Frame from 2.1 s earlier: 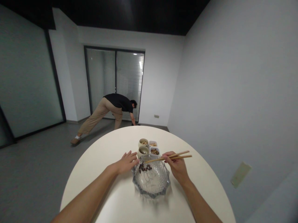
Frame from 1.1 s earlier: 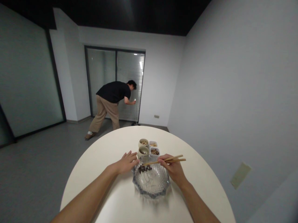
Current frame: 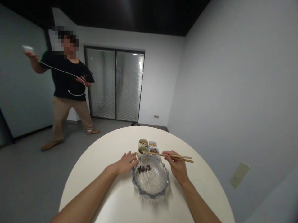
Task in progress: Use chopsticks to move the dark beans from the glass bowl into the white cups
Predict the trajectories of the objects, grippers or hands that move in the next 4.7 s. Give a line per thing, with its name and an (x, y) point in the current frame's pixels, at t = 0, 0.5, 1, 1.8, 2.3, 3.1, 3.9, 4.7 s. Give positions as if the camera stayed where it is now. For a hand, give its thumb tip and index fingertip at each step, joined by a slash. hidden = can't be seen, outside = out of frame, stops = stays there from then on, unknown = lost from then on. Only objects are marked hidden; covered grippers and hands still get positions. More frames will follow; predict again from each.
dark bean: hidden hidden hidden hidden (147, 170) (147, 160) (145, 153) hidden

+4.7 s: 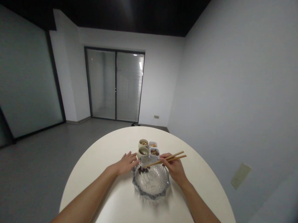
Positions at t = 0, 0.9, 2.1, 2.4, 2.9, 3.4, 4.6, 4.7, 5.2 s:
pair of wooden chopsticks: (166, 160) (168, 160) (164, 161) (163, 161) (166, 160) (164, 162) (168, 158) (169, 158) (168, 166)
right hand: (160, 158)/(159, 158) (163, 157)/(161, 157) (159, 158)/(158, 159) (158, 159)/(158, 159) (160, 158)/(159, 159) (159, 160)/(158, 160) (162, 155)/(161, 153) (163, 155)/(163, 150) (160, 165)/(163, 168)

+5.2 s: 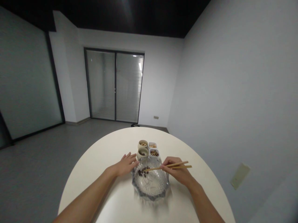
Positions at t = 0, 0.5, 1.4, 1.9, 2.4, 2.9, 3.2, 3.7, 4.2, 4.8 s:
pair of wooden chopsticks: (168, 167) (170, 164) (172, 162) (170, 161) (170, 161) (167, 164) (167, 165) (168, 164) (167, 165) (168, 161)
right hand: (161, 166)/(163, 169) (163, 161)/(166, 165) (164, 159)/(162, 158) (163, 157)/(162, 158) (163, 159)/(163, 160) (160, 162)/(160, 163) (159, 162)/(159, 163) (161, 162)/(160, 162) (160, 163)/(160, 164) (161, 158)/(160, 159)

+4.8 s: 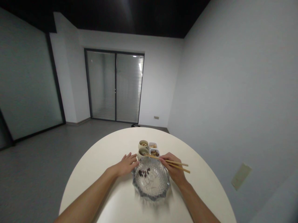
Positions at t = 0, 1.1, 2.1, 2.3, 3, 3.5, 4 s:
pair of wooden chopsticks: (168, 162) (164, 165) (163, 165) (162, 165) (170, 158) (169, 160) (164, 166)
right hand: (161, 159)/(160, 159) (157, 163)/(159, 166) (157, 160)/(157, 161) (158, 161)/(157, 161) (164, 154)/(163, 153) (163, 156)/(162, 156) (158, 162)/(158, 163)

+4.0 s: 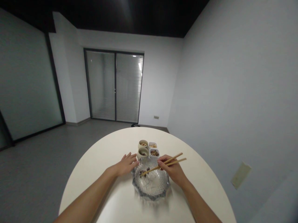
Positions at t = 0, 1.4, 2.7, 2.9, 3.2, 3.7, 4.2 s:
pair of wooden chopsticks: (163, 165) (169, 160) (167, 164) stops
dark bean: (141, 177) (143, 158) hidden hidden hidden hidden hidden
right hand: (158, 162)/(158, 163) (163, 156)/(162, 156) (160, 161)/(161, 162) stops

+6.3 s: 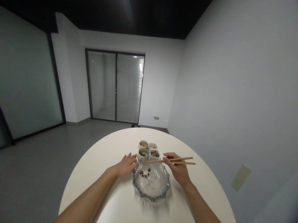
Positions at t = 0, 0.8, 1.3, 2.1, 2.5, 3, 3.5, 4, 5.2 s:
pair of wooden chopsticks: (171, 161) (169, 165) (174, 163) (167, 165) (165, 165) (170, 163) (169, 161) (164, 165) (164, 166)
dark bean: (149, 170) (149, 170) (150, 158) hidden hidden hidden hidden hidden hidden
right hand: (164, 157)/(163, 156) (162, 162)/(162, 162) (165, 158)/(163, 158) (161, 162)/(161, 163) (159, 163)/(159, 164) (163, 159)/(162, 158) (163, 157)/(162, 156) (159, 162)/(159, 162) (158, 163)/(158, 164)

